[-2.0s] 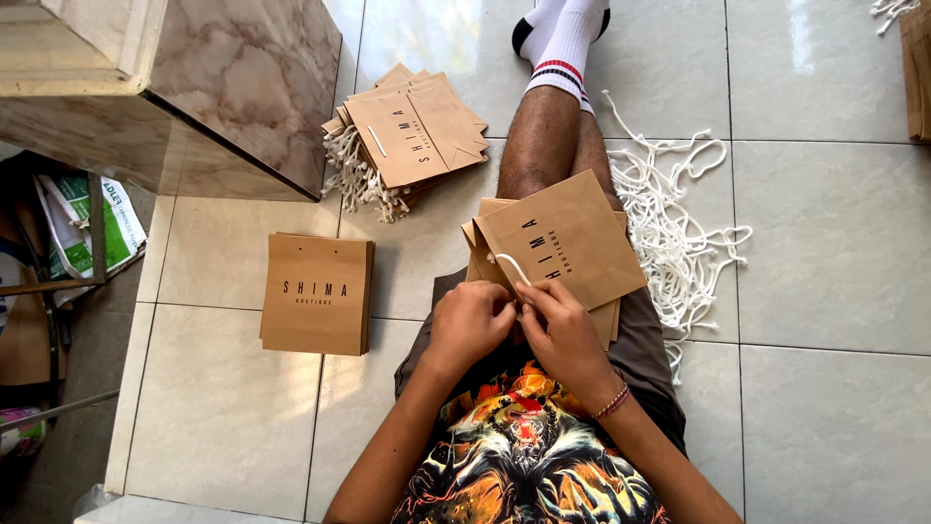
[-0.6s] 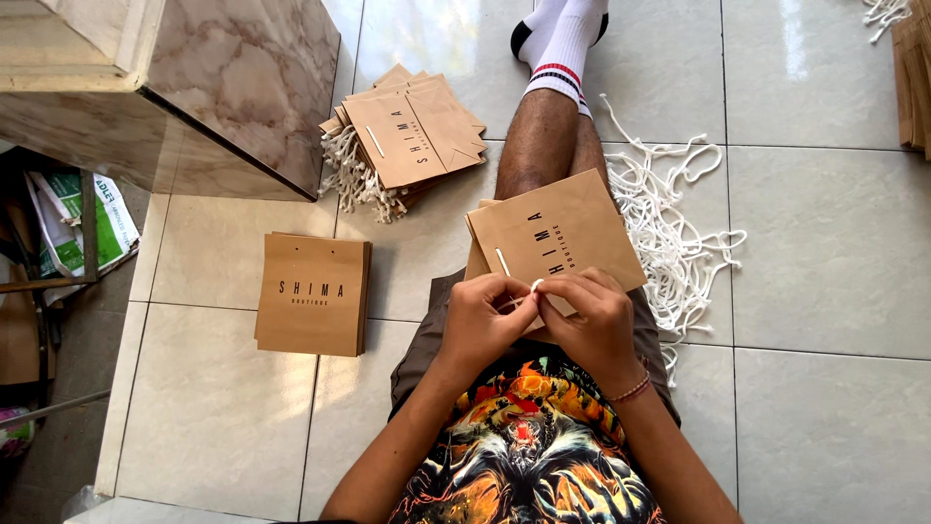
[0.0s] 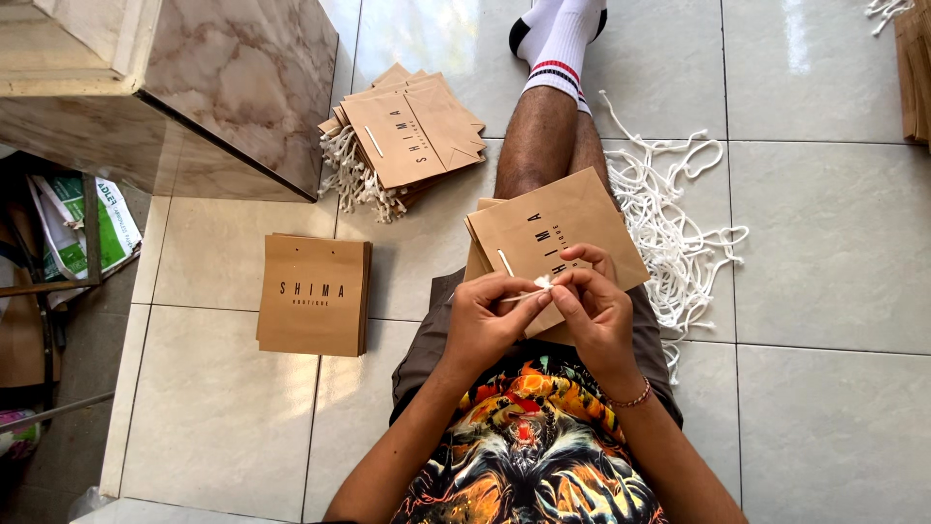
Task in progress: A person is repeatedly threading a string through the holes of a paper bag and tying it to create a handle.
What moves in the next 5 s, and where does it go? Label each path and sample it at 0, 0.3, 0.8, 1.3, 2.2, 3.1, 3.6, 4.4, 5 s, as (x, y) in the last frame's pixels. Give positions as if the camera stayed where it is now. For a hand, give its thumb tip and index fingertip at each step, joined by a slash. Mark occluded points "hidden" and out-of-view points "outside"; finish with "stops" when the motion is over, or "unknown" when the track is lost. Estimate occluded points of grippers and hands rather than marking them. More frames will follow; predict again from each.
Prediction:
brown SHIMA paper bag: (559, 245) (551, 251) (541, 261) (535, 292) (564, 292) (559, 289) (559, 289) (563, 286) (571, 283)
white handle string: (538, 285) (535, 290) (483, 273) (458, 254) hidden (473, 264) (485, 284) (502, 313) (511, 314)
white handle string: hidden hidden hidden hidden (633, 270) (586, 286) (582, 275) (588, 296) (587, 287)
left hand: (550, 301)/(543, 292) (542, 299)/(537, 295) (494, 289)/(476, 281) (460, 263)/(469, 264) (512, 281)/(506, 271) (510, 306)/(499, 285) (488, 282)/(481, 265) (496, 274)/(498, 271) (497, 284)/(488, 282)
right hand: (555, 286)/(551, 288) (552, 291)/(548, 293) (611, 260)/(626, 240) (663, 264)/(643, 244) (631, 265)/(623, 255) (520, 309)/(520, 310) (504, 269)/(509, 268) (512, 280)/(500, 270) (520, 278)/(506, 268)

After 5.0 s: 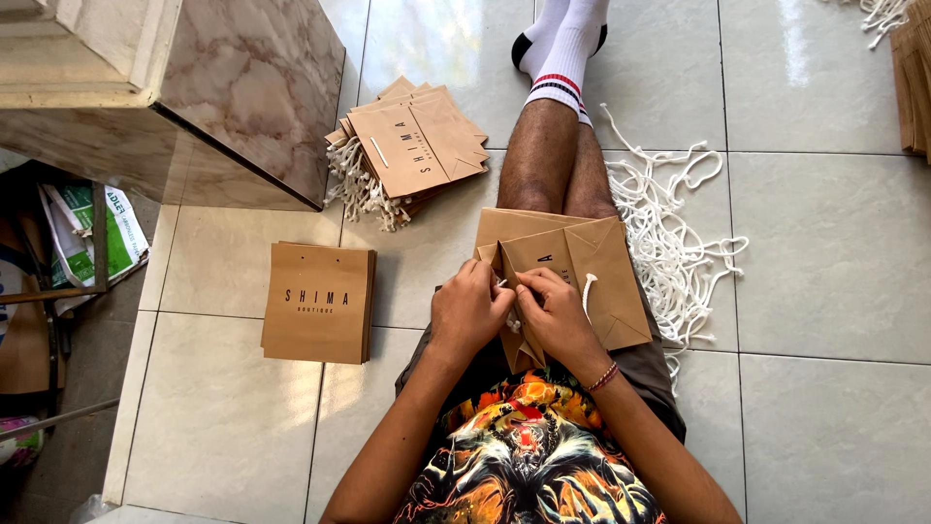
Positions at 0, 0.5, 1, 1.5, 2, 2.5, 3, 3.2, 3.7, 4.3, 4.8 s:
brown SHIMA paper bag: (570, 291) (571, 291) (564, 293) (560, 296) (565, 299) (556, 296) (555, 294) (544, 297) (548, 287) (558, 284) (558, 284)
white handle string: (512, 322) (495, 310) hidden hidden hidden hidden hidden hidden hidden (471, 265) (473, 261)
white handle string: (586, 295) (498, 278) (513, 283) (522, 276) (521, 274) (527, 279) (502, 289) (534, 291) (613, 277) (531, 285) (529, 276)
left hand: (498, 292)/(489, 290) (477, 278)/(479, 278) (506, 280)/(513, 276) (532, 289)/(525, 284) (522, 278)/(523, 276) (536, 286)/(532, 278) (513, 298)/(509, 276) (495, 304)/(478, 273) (480, 272)/(469, 248) (538, 313)/(532, 287) (520, 301)/(501, 264)
right hand: (520, 287)/(507, 276) (519, 288)/(505, 276) (519, 289)/(516, 278) (527, 287)/(520, 276) (531, 281)/(526, 277) (542, 277)/(537, 279) (511, 300)/(508, 284) (570, 293)/(562, 285) (746, 296)/(745, 295) (526, 309)/(519, 286) (524, 302)/(522, 301)

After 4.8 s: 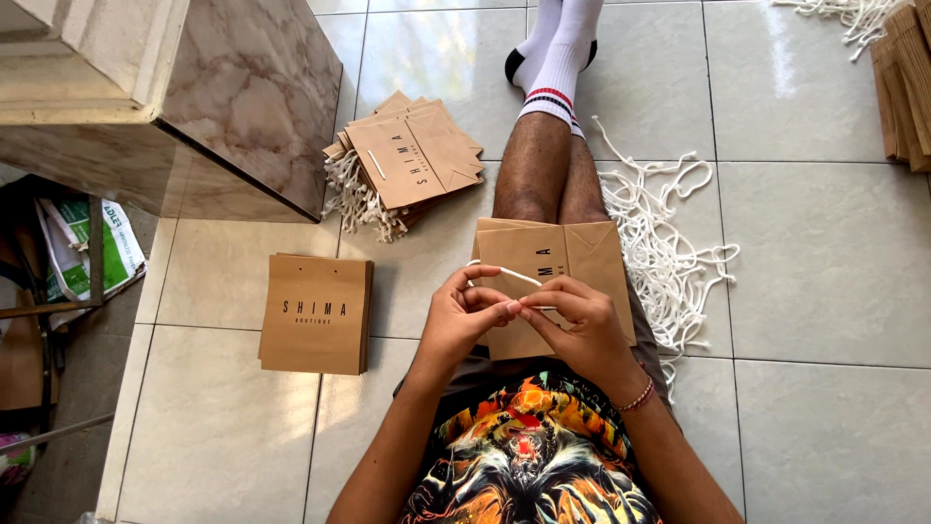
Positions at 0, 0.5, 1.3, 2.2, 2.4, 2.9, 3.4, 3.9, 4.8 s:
brown SHIMA paper bag: (554, 290) (555, 290) (557, 287) (528, 288) (530, 287) (538, 292) (542, 297) stops
white handle string: (471, 268) (472, 277) (471, 277) (445, 288) hidden hidden hidden (460, 290) hidden
white handle string: (527, 282) (526, 281) (527, 286) (516, 310) (511, 321) (511, 306) (515, 291) (524, 302) (485, 333)
left hand: (518, 307)/(499, 271) (489, 312)/(488, 309) (499, 320)/(502, 317) (503, 312)/(517, 303) (506, 321)/(502, 297) (522, 317)/(517, 314) (516, 302)/(520, 300) (534, 316)/(530, 308) (475, 296)/(473, 287)
right hand: (521, 307)/(520, 306) (509, 313)/(511, 312) (516, 321)/(505, 314) (513, 334)/(514, 288) (514, 332)/(513, 316) (513, 319)/(506, 303) (527, 302)/(524, 295) (540, 303)/(534, 307) (501, 338)/(504, 316)

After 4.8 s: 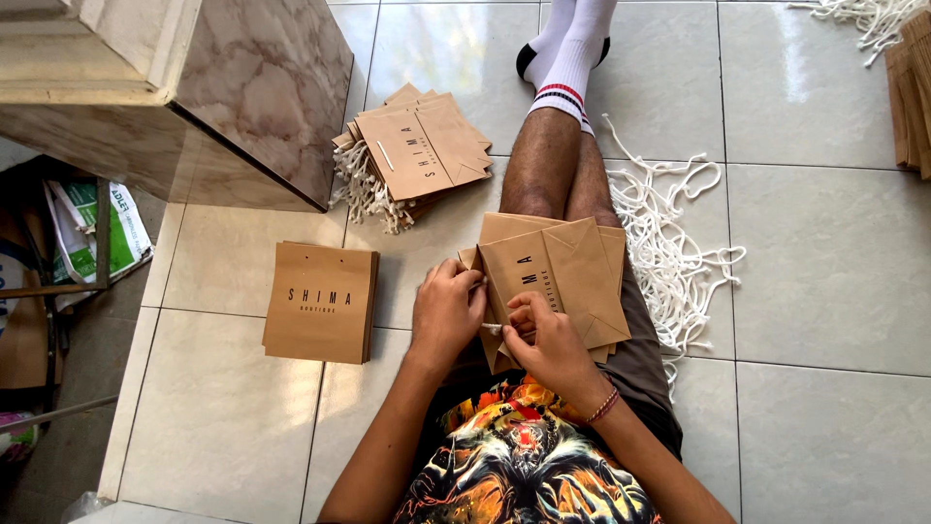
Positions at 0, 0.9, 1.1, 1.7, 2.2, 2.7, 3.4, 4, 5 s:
brown SHIMA paper bag: (553, 291) (563, 274) (560, 280) (567, 281) (563, 278) (431, 145) (449, 143) stops
brown SHIMA paper bag: (521, 227) (521, 227) (521, 227) (521, 227) (521, 227) (521, 227) (556, 293) (569, 306) (567, 311)
white handle string: hidden (470, 255) (481, 264) (486, 268) (479, 256) (370, 174) (386, 128) stops
white handle string: (492, 326) (501, 322) (503, 304) (506, 308) (509, 310) (392, 155) (421, 142) stops
white handle string: hidden hidden hidden hidden hidden hidden (667, 285) (624, 267) (602, 317)
left hand: (483, 289)/(480, 280) (484, 283)/(458, 270) (507, 308)/(501, 296) (503, 312)/(505, 300) (513, 303)/(505, 283) (398, 214)/(369, 196) (498, 293)/(487, 255) (513, 306)/(504, 284) (536, 313)/(537, 309)
right hand: (507, 332)/(511, 309) (522, 315)/(506, 308) (514, 319)/(508, 306) (518, 321)/(520, 315) (521, 360)/(517, 358) (646, 267)/(655, 252) (664, 285)/(667, 279) (632, 271)/(625, 259) (536, 317)/(537, 310)

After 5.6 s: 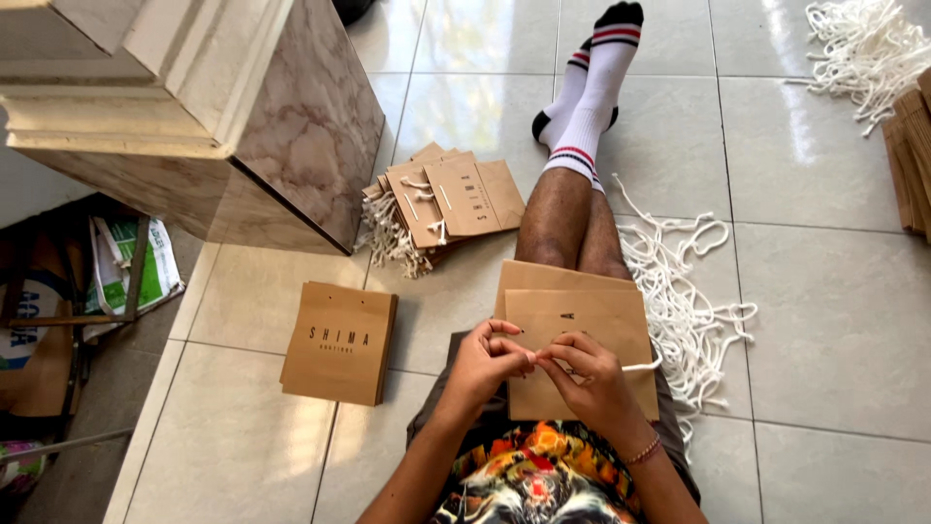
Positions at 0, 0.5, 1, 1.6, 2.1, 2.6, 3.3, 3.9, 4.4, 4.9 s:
brown SHIMA paper bag: (579, 354) (581, 354) (591, 341) (592, 345) (597, 347) (598, 340) (581, 333) (575, 338) (583, 330) (589, 331)
white handle string: (618, 365) (617, 366) (611, 356) (620, 368) (624, 373) (624, 372) (542, 338) (548, 329) (543, 324) (552, 328)
left hand: (536, 354)/(518, 335) (511, 353)/(509, 328) (521, 345)/(520, 329) (531, 335)/(531, 328) (526, 339)/(526, 337) (527, 344)/(529, 340) (536, 340)/(527, 313) (542, 330)/(539, 328) (540, 334)/(542, 334) (557, 343)/(554, 335)
right hand: (541, 361)/(539, 359) (543, 341)/(545, 341) (536, 330)/(537, 329) (539, 343)/(531, 331) (540, 351)/(531, 335) (539, 347)/(530, 330) (537, 353)/(535, 323) (552, 338)/(541, 328) (548, 329)/(547, 332) (564, 329)/(559, 330)

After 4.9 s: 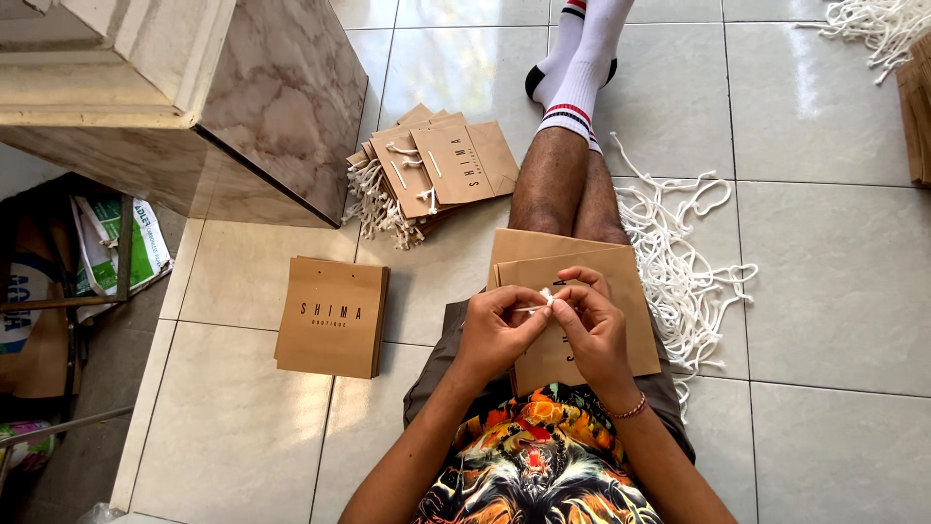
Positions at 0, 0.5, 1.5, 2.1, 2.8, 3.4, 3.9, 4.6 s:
brown SHIMA paper bag: (577, 317) (572, 315) (571, 304) (570, 304) (572, 298) (574, 298) (578, 300) (570, 283)
white handle string: (544, 298) (546, 301) (544, 321) (539, 313) (531, 300) (531, 302) (532, 300) (521, 323)
left hand: (549, 314)/(546, 306) (549, 312)/(547, 302) (512, 291)/(525, 292) (540, 322)/(537, 310) (508, 318)/(501, 299) (508, 325)/(511, 320) (520, 332)/(520, 331) (527, 335)/(533, 331)
right hand: (557, 300)/(552, 301) (562, 300)/(557, 307) (551, 324)/(553, 307) (539, 326)/(539, 310) (537, 318)/(537, 317) (524, 327)/(523, 324) (529, 336)/(520, 328) (528, 341)/(519, 309)

